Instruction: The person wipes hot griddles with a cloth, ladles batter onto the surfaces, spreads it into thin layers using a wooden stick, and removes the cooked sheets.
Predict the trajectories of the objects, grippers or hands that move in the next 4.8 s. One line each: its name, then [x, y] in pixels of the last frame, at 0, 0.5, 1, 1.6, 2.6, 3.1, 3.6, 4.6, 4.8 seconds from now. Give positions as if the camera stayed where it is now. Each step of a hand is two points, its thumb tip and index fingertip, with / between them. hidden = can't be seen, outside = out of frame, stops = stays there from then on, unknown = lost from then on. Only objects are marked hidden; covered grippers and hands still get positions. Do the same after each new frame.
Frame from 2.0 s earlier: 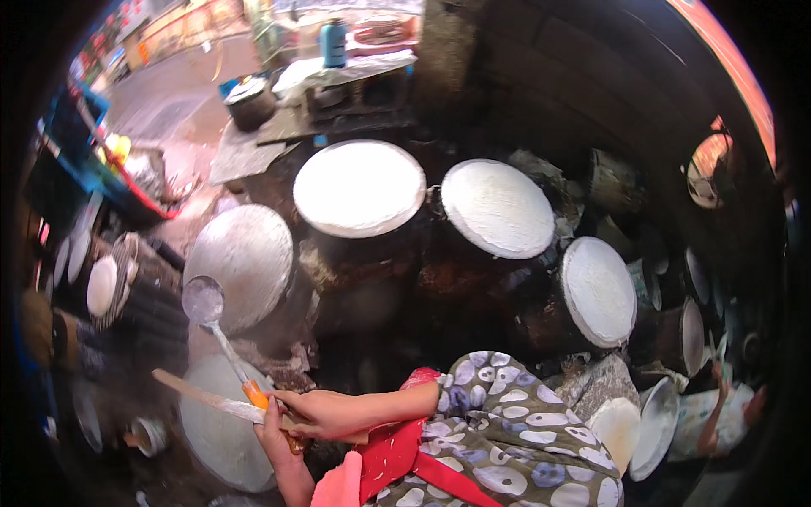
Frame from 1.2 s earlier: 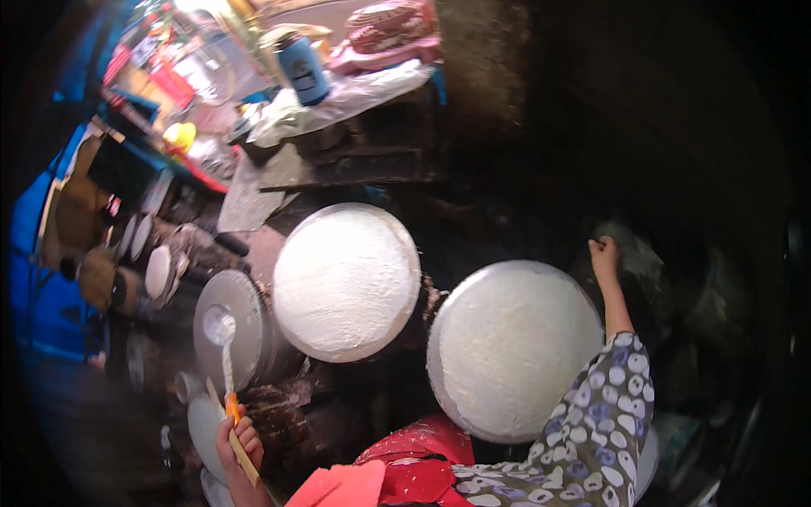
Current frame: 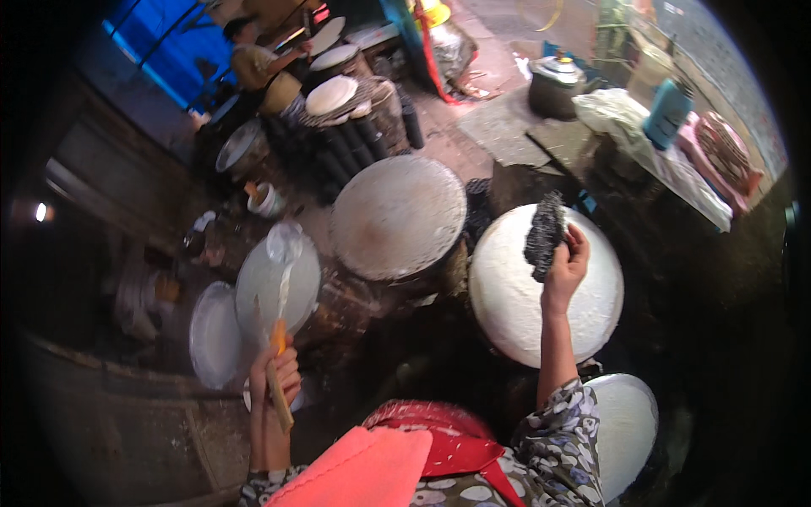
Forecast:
metal ladle with orange handle: [281, 302] [234, 265] [242, 255] [242, 262] [231, 277] [240, 267] [247, 254] [242, 263] [237, 265]
long flat wooden stick: [272, 374] [224, 324] [229, 305] [232, 309] [226, 328] [229, 321] [227, 311] [222, 318] [219, 322]
dark wiping cloth: [544, 236] [397, 258] [448, 186] [358, 174] [344, 188] [428, 256] [433, 251] [368, 258] [431, 251]
left hand: [274, 346]/[289, 337] [229, 312]/[238, 304] [233, 295]/[243, 288] [239, 302]/[247, 296] [231, 316]/[239, 311] [233, 310]/[243, 303] [234, 299]/[245, 293] [229, 304]/[239, 298] [225, 310]/[236, 302]
right hand: [561, 245]/[569, 226] [396, 271]/[395, 263] [454, 178]/[458, 175] [358, 180]/[359, 178] [343, 191]/[344, 188] [436, 264]/[430, 251] [434, 263]/[430, 249] [376, 267]/[374, 262] [432, 257]/[429, 249]

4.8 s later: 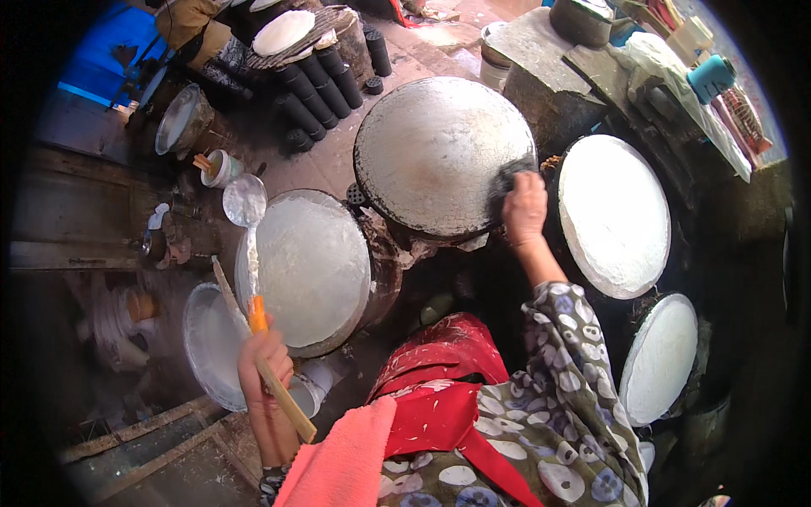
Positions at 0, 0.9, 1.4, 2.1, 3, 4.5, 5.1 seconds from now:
metal ladle with orange handle: [252, 260] [258, 268] [259, 246] [267, 255] [295, 197] [230, 285] [233, 347]
long flat wooden stick: [257, 355] [260, 356] [262, 339] [288, 340] [285, 289] [224, 333] [251, 316]
dark wiping cloth: [511, 183] [443, 219] [500, 187] [422, 96] [517, 139] hidden hidden
left hand: [259, 333]/[270, 315] [259, 335]/[274, 318] [267, 318]/[278, 299] [291, 325]/[298, 307] [300, 277]/[314, 262] [285, 318]/[287, 316] [249, 371]/[246, 373]
right hand: [512, 189]/[509, 181] [450, 238]/[448, 233] [508, 199]/[508, 184] [428, 97]/[423, 96] [541, 132]/[537, 122] [316, 356]/[275, 304] [299, 366]/[298, 359]

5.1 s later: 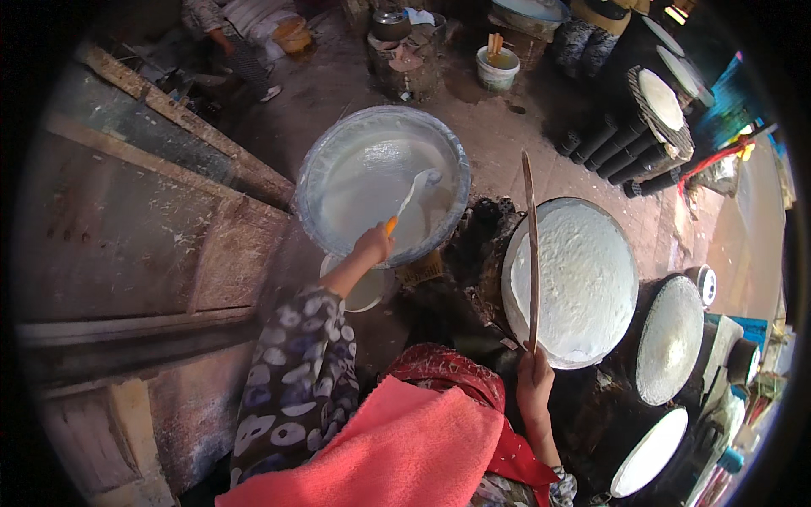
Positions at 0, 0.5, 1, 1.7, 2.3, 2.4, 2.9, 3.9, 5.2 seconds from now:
metal ladle with orange handle: [407, 203] [397, 260] [332, 244] [327, 185] [287, 143] [305, 152] [577, 192] [708, 399] [686, 387]
long flat wooden stick: [533, 264] [530, 292] [527, 265] [556, 292] [552, 286] [558, 291] [633, 343] [712, 440] [635, 440]
left hand: [391, 239]/[382, 233] [381, 281]/[384, 291] [300, 290]/[316, 314] [335, 224]/[338, 234] [276, 163]/[291, 172] [300, 173]/[316, 181] [550, 214]/[553, 239] [694, 405]/[684, 411] [675, 387]/[667, 391]
right hand: [527, 354]/[524, 343] [516, 376]/[513, 368] [510, 354]/[505, 347] [524, 369]/[517, 363] [518, 364]/[511, 359] [521, 368]/[514, 362] [587, 394]/[582, 386] [671, 461]/[679, 456] [601, 461]/[602, 452]

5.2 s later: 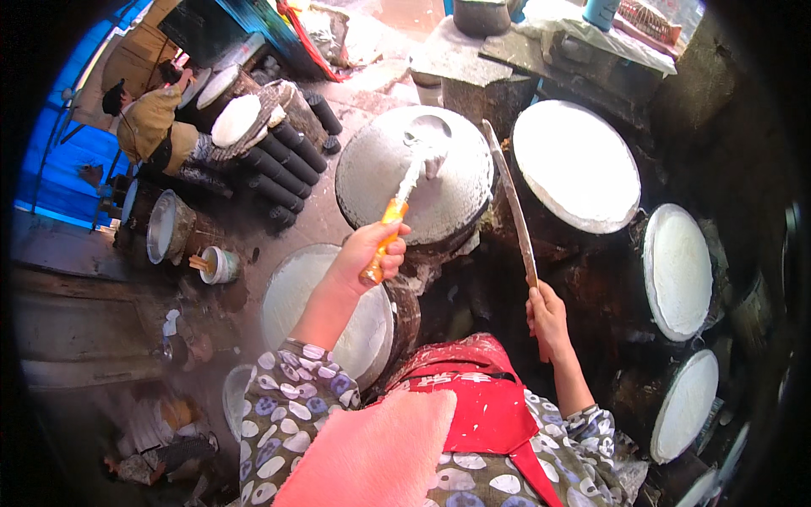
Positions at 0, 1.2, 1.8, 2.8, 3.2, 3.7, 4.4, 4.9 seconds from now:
metal ladle with orange handle: [404, 190] [404, 136] [369, 132] [326, 184] [320, 212] [315, 220] [311, 276] [320, 258]
long flat wooden stick: [520, 228] [480, 179] [458, 163] [427, 154] [405, 158] [421, 154] [397, 185] [417, 207]
left hand: [395, 221]/[405, 230] [396, 182]/[383, 162] [361, 179]/[348, 169] [318, 243]/[300, 235] [305, 286]/[306, 282] [342, 290]/[344, 280] [338, 317]/[347, 316] [345, 302]/[352, 307]
right hand: [531, 291]/[525, 283] [489, 241]/[490, 230] [470, 214]/[471, 209] [462, 200]/[459, 181] [462, 195]/[460, 189] [472, 173]/[472, 172] [473, 181]/[471, 182] [499, 197]/[500, 197]

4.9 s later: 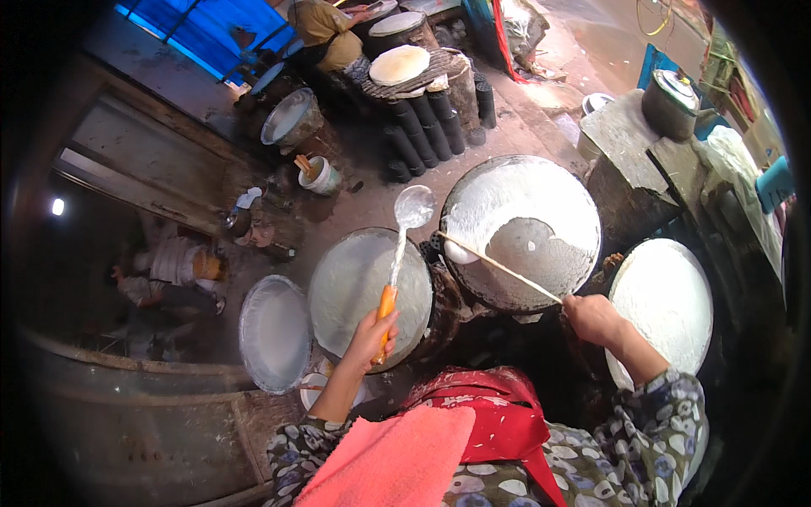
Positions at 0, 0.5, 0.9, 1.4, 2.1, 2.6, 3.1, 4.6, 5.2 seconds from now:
metal ladle with orange handle: [397, 264] [431, 298] [377, 286] [384, 293] [412, 284] [429, 280] [435, 279] [424, 278] [438, 278]
long flat wooden stick: [504, 270] [541, 309] [516, 322] [511, 325] [514, 313] [548, 253] [588, 246] [530, 265] [522, 274]
left hand: [393, 313]/[396, 318] [407, 358]/[401, 343] [373, 345]/[376, 343] [374, 348]/[379, 348] [394, 331]/[404, 335] [406, 328]/[416, 333] [411, 326]/[421, 331] [406, 318]/[414, 324] [424, 315]/[429, 319]
right hand: [574, 310]/[575, 309] [546, 393]/[548, 385] [500, 378]/[498, 380] [508, 385]/[506, 387] [543, 378]/[544, 381] [566, 318]/[566, 326] [582, 312]/[581, 314] [565, 330]/[567, 330] [513, 342]/[516, 346]

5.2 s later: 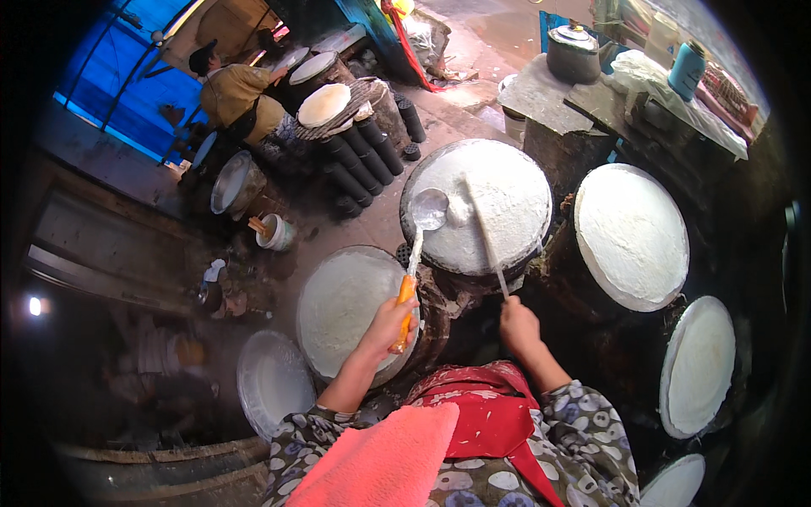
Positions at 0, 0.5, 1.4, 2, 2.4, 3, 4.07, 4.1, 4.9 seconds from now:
metal ladle with orange handle: [413, 262] [391, 264] [264, 310] [248, 405] [273, 399] [373, 369] [376, 399] [375, 400] [362, 413]
long flat wooden stick: [488, 241] [462, 256] [497, 213] [302, 359] [360, 319] [454, 338] [456, 368] [458, 366] [445, 368]
left hand: [412, 299]/[417, 305] [372, 299]/[392, 303] [279, 354]/[289, 347] [264, 424]/[269, 418] [288, 433]/[298, 431] [379, 412]/[381, 415] [386, 434]/[395, 434] [383, 435]/[394, 435] [368, 445]/[382, 445]
right hand: [504, 305]/[509, 309] [483, 294]/[486, 291] [517, 272]/[524, 273] [359, 377]/[364, 369] [401, 370]/[412, 369] [475, 396]/[484, 401] [480, 418]/[487, 419] stops

